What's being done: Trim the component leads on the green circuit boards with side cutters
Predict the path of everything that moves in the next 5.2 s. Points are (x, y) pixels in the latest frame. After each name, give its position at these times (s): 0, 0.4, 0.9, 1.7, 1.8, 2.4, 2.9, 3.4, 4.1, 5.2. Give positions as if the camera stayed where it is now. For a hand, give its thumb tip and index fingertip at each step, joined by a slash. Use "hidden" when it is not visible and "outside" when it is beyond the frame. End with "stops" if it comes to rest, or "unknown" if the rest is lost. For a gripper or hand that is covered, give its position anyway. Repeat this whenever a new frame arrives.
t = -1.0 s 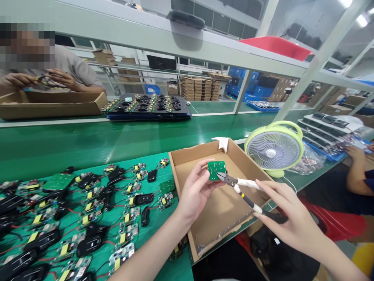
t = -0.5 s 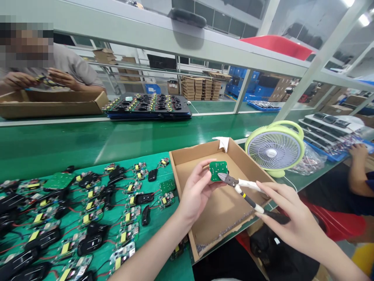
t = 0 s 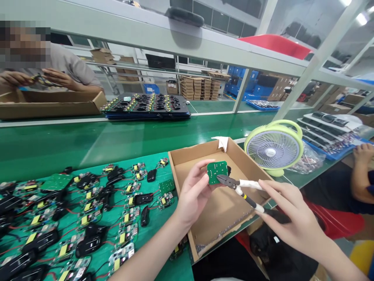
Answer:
small green circuit board with black plug: (217, 172) (218, 174) (218, 174) (221, 180) (222, 183) (229, 189) (232, 193) (231, 192) (214, 174) (219, 173)
side cutters with white-taped handles: (242, 190) (243, 194) (242, 194) (242, 191) (239, 192) (235, 200) (233, 201) (232, 200) (212, 179) (218, 179)
left hand: (211, 173)/(214, 161) (210, 174)/(214, 163) (211, 174)/(215, 163) (219, 176)/(223, 166) (223, 180)/(228, 175) (237, 205)/(242, 193) (233, 215)/(243, 194) (232, 207)/(240, 191) (207, 174)/(214, 168) (221, 174)/(219, 172)
right hand: (264, 205)/(262, 182) (266, 205)/(263, 185) (266, 206)/(264, 186) (273, 210)/(242, 201) (268, 208)/(240, 206) (264, 220)/(234, 217) (258, 212)/(229, 219) (254, 208)/(227, 212) (285, 191)/(247, 188) (270, 208)/(243, 174)

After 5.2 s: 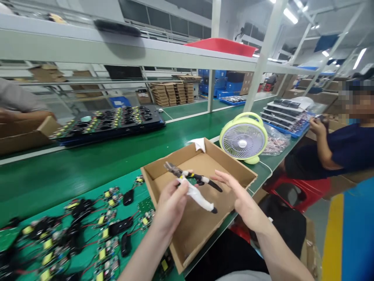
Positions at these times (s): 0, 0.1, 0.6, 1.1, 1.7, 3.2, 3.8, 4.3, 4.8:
small green circuit board with black plug: (191, 178) (192, 180) (192, 188) (192, 182) (191, 180) (189, 179) (187, 178) stops
side cutters with white-taped handles: (191, 183) (194, 187) (201, 190) (224, 185) (220, 195) (217, 191) (215, 190) (213, 187) (213, 187)
left hand: (190, 178)/(192, 176) (196, 183)/(198, 178) (208, 190)/(207, 181) (183, 175)/(188, 163) (182, 177)/(194, 167) (181, 178)/(192, 166) (178, 176)/(189, 166) stops
right hand: (236, 199)/(215, 172) (213, 217)/(212, 173) (202, 217)/(205, 180) (228, 201)/(228, 184) (232, 210)/(229, 187) (228, 205)/(225, 187) (224, 200)/(220, 184) (223, 196)/(218, 179) (222, 199)/(217, 179)

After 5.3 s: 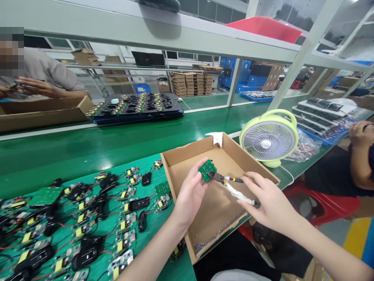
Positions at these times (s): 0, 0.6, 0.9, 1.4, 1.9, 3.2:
small green circuit board with black plug: (207, 170) (206, 169) (209, 178) (209, 173) (213, 176) (206, 190)
side cutters with white-taped handles: (230, 185) (230, 184) (230, 179) (200, 177) (205, 183) (210, 187)
left hand: (202, 169)/(209, 158) (211, 173)/(208, 157) (222, 177)/(219, 167) (212, 169)/(213, 179) (224, 180)/(221, 187) (231, 185)/(220, 193)
right hand: (240, 197)/(238, 178) (242, 196)/(241, 172) (234, 198)/(239, 170) (295, 175)/(249, 162) (281, 183)/(231, 165) (263, 191)/(221, 171)

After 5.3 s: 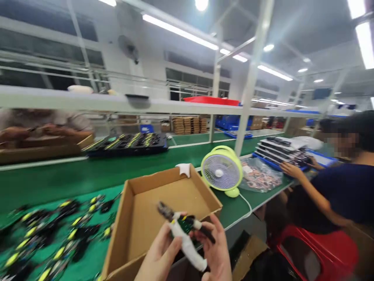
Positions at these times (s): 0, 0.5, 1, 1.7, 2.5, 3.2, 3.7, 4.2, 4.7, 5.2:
small green circuit board with black plug: (187, 224) (167, 220) (160, 233) (144, 219) (147, 222) (145, 222) (147, 222) stops
side cutters with white-taped handles: (182, 230) (170, 223) (167, 225) (196, 222) (204, 216) (194, 216) (192, 217) (187, 214) stops
left hand: (178, 236)/(184, 218) (165, 228)/(177, 210) (158, 236)/(169, 212) (140, 215)/(148, 206) (139, 219)/(155, 207) (139, 220)/(155, 208) stops
right hand: (206, 272)/(203, 218) (202, 253)/(207, 208) (182, 227)/(198, 200) (223, 208)/(213, 198) (233, 211)/(215, 179) (221, 203)/(205, 192) (213, 205)/(209, 197) (205, 201)/(204, 196) stops

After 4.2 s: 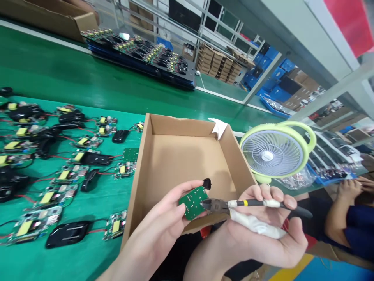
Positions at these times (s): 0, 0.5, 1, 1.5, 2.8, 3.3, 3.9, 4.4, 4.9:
small green circuit board with black plug: (193, 203) (194, 203) (194, 204) (192, 204) (199, 204) outside (191, 233) (188, 211) (179, 259)
side cutters with white-taped handles: (243, 211) (243, 212) (243, 210) (243, 211) (245, 249) hidden (154, 264) outside (103, 229)
left hand: (187, 198)/(203, 183) (187, 198)/(203, 183) (187, 199)/(203, 184) (185, 201)/(203, 185) (191, 201)/(214, 195) unknown
right hand: (296, 222)/(288, 208) (297, 221)/(289, 209) (297, 221)/(287, 204) (296, 222)/(289, 205) (316, 173)/(237, 181) unknown

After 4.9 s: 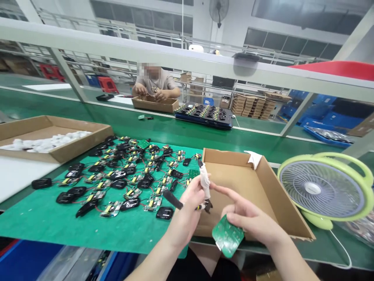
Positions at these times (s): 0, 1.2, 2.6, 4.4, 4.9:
small green circuit board with black plug: (228, 235) (225, 228) (238, 214) (236, 219) (230, 208)
side cutters with white-taped handles: (198, 196) (196, 200) (196, 188) (198, 200) (198, 201)
left hand: (204, 188)/(210, 177) (212, 191)/(209, 195) (209, 183)/(198, 167) (175, 190)/(182, 188) unknown
right hand: (226, 212)/(213, 188) (223, 206)/(213, 190) (244, 210)/(238, 206) (232, 234)/(245, 214) (224, 222)/(236, 205)

